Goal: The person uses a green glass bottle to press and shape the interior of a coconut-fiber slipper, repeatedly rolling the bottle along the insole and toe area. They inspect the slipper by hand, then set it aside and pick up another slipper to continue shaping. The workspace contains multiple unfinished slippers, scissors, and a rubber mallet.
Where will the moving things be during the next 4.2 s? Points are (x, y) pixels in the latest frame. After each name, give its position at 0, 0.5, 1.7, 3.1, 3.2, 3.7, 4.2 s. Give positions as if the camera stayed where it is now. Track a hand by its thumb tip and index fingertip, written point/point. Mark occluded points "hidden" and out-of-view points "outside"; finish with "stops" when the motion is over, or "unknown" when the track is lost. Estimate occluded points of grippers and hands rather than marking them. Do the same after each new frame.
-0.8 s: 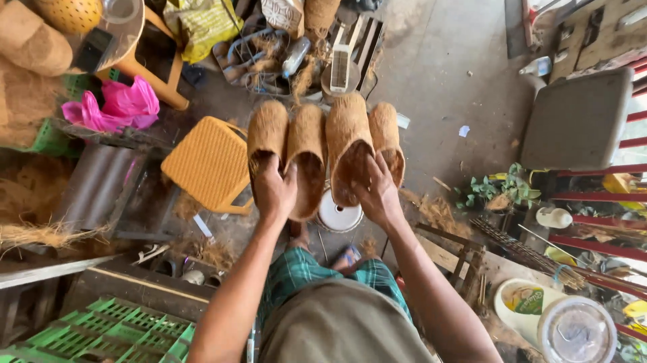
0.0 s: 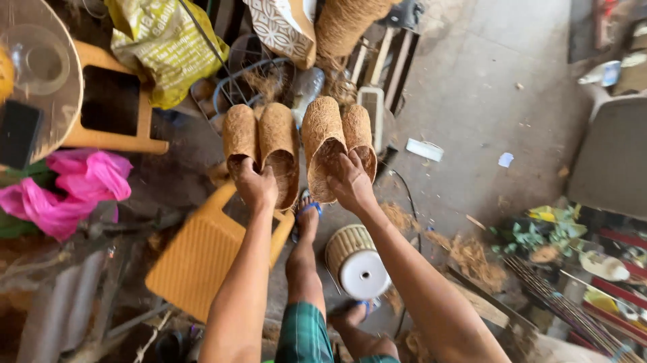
pair of coconut-fiber slippers: (262, 149) (263, 91) hidden hidden hidden hidden hidden
pair of coconut-fiber slippers: (338, 143) (325, 94) hidden hidden hidden hidden hidden
left hand: (266, 169)/(255, 162) (268, 110)/(259, 99) (453, 336)/(459, 320) outside outside outside outside
right hand: (329, 180)/(340, 155) (316, 129)/(318, 126) outside outside outside outside outside

